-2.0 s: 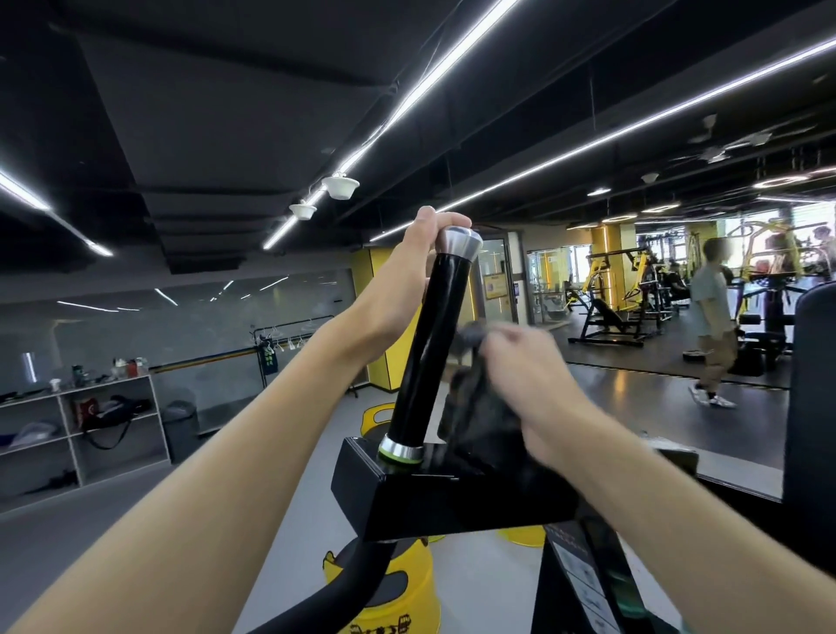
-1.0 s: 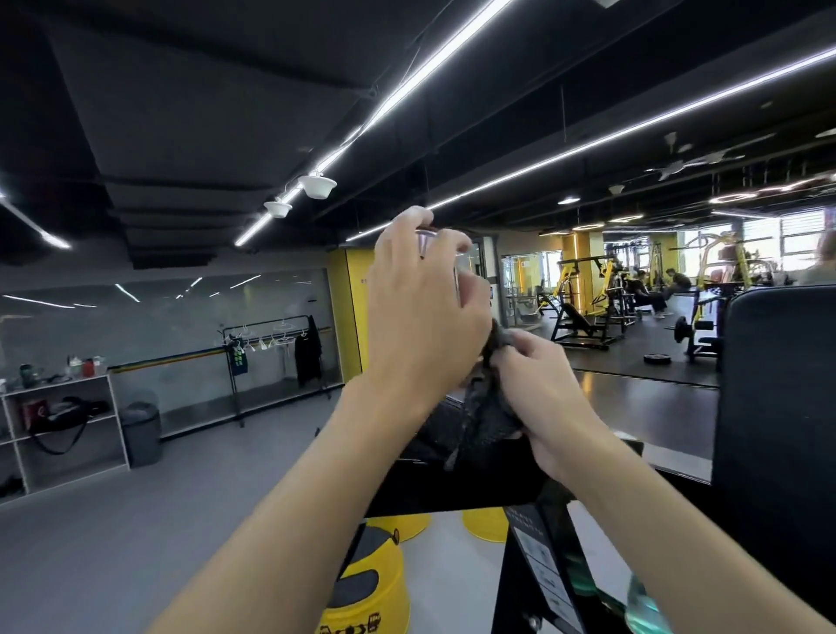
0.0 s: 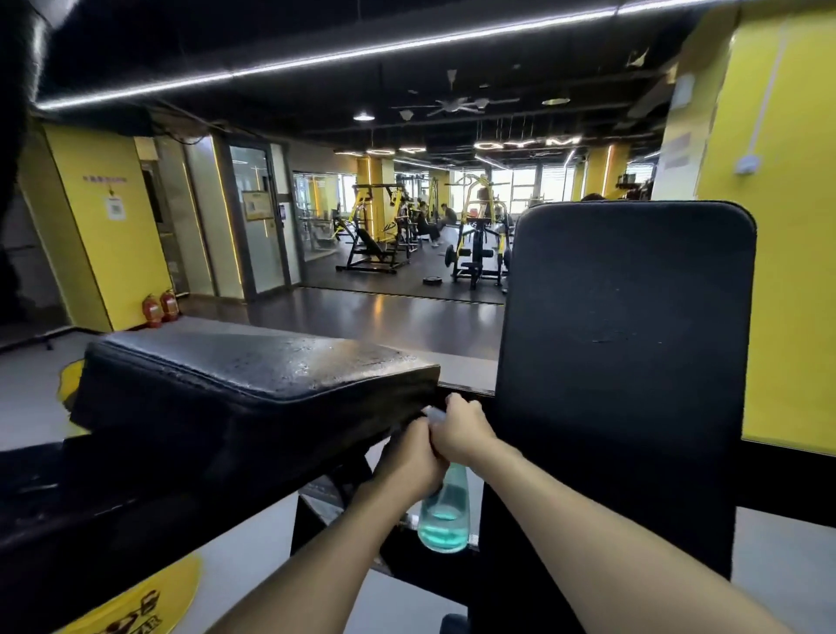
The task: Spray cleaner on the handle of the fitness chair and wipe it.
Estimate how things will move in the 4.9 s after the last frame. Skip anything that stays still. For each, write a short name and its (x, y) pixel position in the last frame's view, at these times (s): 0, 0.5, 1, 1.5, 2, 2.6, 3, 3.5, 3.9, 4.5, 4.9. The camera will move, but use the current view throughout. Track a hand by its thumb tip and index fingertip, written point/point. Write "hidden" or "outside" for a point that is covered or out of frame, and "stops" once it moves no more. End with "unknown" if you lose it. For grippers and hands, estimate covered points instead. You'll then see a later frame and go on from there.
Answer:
dark gray cleaning cloth: (396, 442) (437, 439) (582, 393) outside hidden hidden hidden outside (765, 505) (779, 592) (788, 598)
clear spray bottle with teal cleaner: (445, 499) (441, 493) (588, 482) hidden hidden hidden hidden outside outside (812, 616) (813, 628)
left hand: (439, 446)/(443, 443) (459, 460)/(439, 457) (622, 425)/(592, 420) outside unknown
right hand: (428, 410)/(444, 415) (456, 434)/(452, 412) (605, 329)/(616, 373) outside unknown

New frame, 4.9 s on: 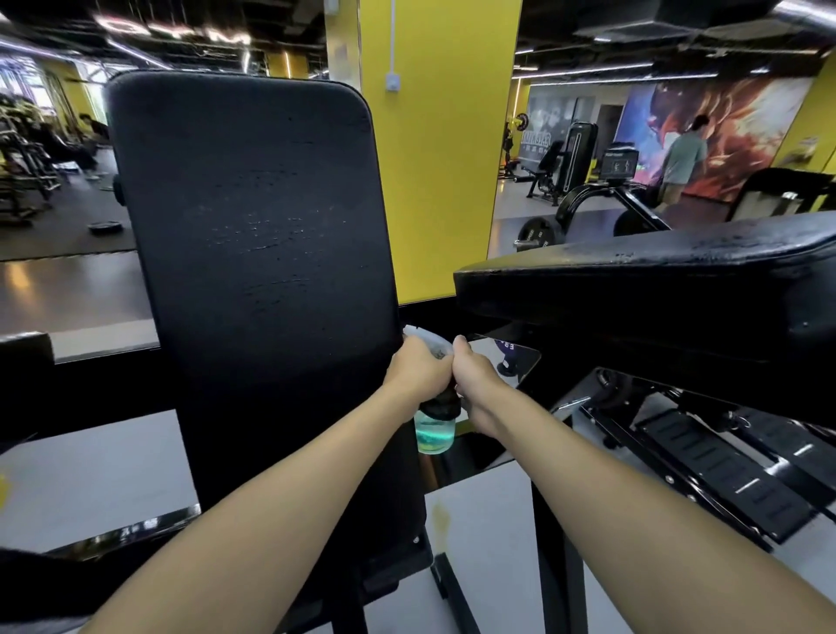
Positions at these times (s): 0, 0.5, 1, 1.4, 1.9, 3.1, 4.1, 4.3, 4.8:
dark gray cleaning cloth: (441, 403) (450, 405) (448, 289) (698, 61) hidden outside outside outside outside
left hand: (456, 354)/(440, 368) (452, 362)/(437, 368) (432, 245)/(477, 289) outside unknown
right hand: (457, 338)/(439, 360) (465, 334)/(434, 359) (443, 292)/(449, 265) (670, 50)/outside unknown

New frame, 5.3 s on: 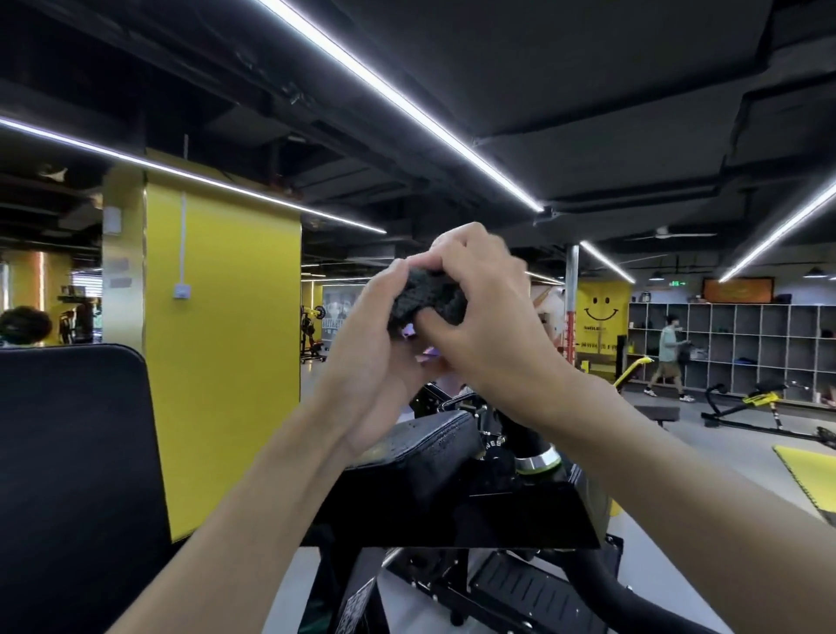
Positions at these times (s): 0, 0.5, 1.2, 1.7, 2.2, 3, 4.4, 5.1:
dark gray cleaning cloth: (427, 298) (435, 317) (458, 350) (487, 450) (466, 321) (468, 313) (436, 441) (503, 289)
left hand: (416, 268)/(456, 276) (451, 311)/(456, 303) (468, 360)/(470, 347) (471, 464)/(503, 429) (442, 310)/(464, 332) (423, 232)/(474, 257) (445, 255)/(471, 258) (438, 236)/(488, 257)
right hand: (419, 313)/(402, 276) (486, 297)/(471, 257) (492, 298)/(476, 256) (492, 308)/(477, 271) (473, 331)/(450, 293) (472, 337)/(457, 293) (425, 423)/(432, 434) (501, 324)/(496, 282)

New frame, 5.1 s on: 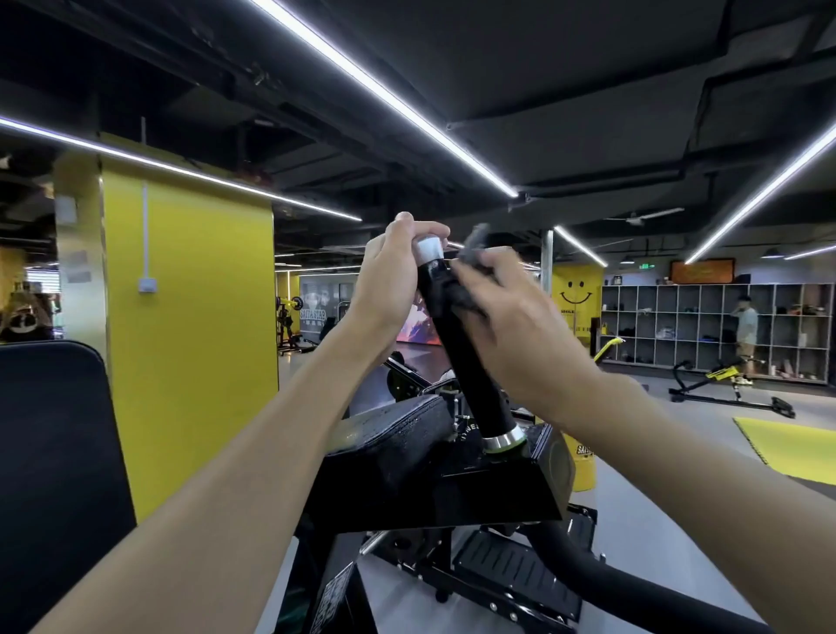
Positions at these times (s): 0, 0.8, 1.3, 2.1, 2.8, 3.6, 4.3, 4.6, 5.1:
dark gray cleaning cloth: (468, 272) (479, 313) (454, 305) (422, 343) (273, 449) (113, 563) outside outside hidden
clear spray bottle with teal cleaner: (188, 633) (188, 633) (188, 633) (188, 633) (188, 633) outside outside hidden hidden
left hand: (401, 219)/(453, 241) (395, 219)/(446, 244) (416, 285)/(442, 316) (426, 340)/(432, 324) (325, 392)/(346, 381) (88, 581)/(119, 542) outside outside unknown
right hand: (466, 307)/(460, 265) (480, 322)/(444, 313) (460, 315)/(450, 285) (450, 295)/(437, 239) (292, 357)/(278, 339) (184, 577)/(199, 565) outside outside unknown

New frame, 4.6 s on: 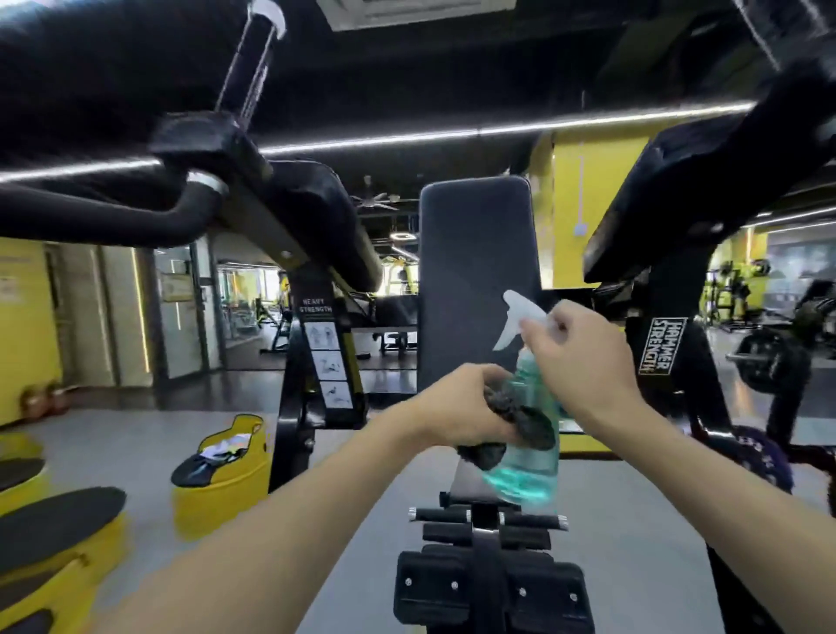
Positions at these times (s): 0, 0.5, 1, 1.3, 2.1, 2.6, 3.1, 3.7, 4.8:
dark gray cleaning cloth: (507, 422) (290, 456) outside outside outside outside outside outside outside
clear spray bottle with teal cleaner: (525, 421) (268, 501) outside outside outside outside outside outside outside
left hand: (527, 441)/(525, 395) (312, 465)/(354, 366) outside outside outside outside outside outside outside
right hand: (531, 315)/(556, 344) (279, 311)/(261, 295) outside/(17, 374) (4, 340)/(53, 340) outside/(93, 324) outside outside outside outside

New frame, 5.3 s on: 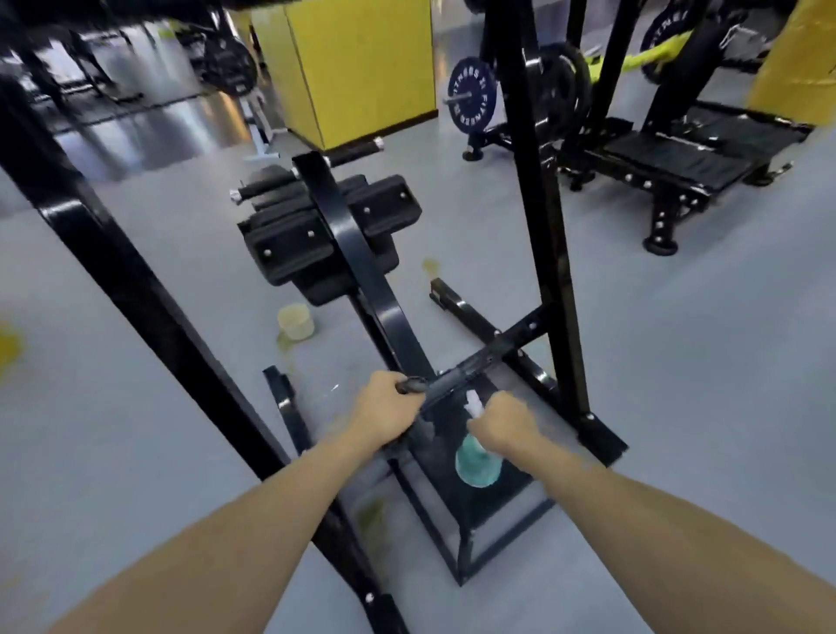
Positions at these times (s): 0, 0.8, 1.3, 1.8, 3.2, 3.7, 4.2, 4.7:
dark gray cleaning cloth: (411, 416) (418, 461) (259, 264) hidden hidden hidden hidden hidden
clear spray bottle with teal cleaner: (478, 451) (473, 483) (502, 515) hidden hidden hidden hidden hidden
left hand: (411, 396)/(403, 411) (418, 438)/(419, 451) (276, 103)/(270, 186) unknown
right hand: (472, 421)/(486, 421) (473, 459)/(476, 458) (208, 184)/(162, 172) unknown

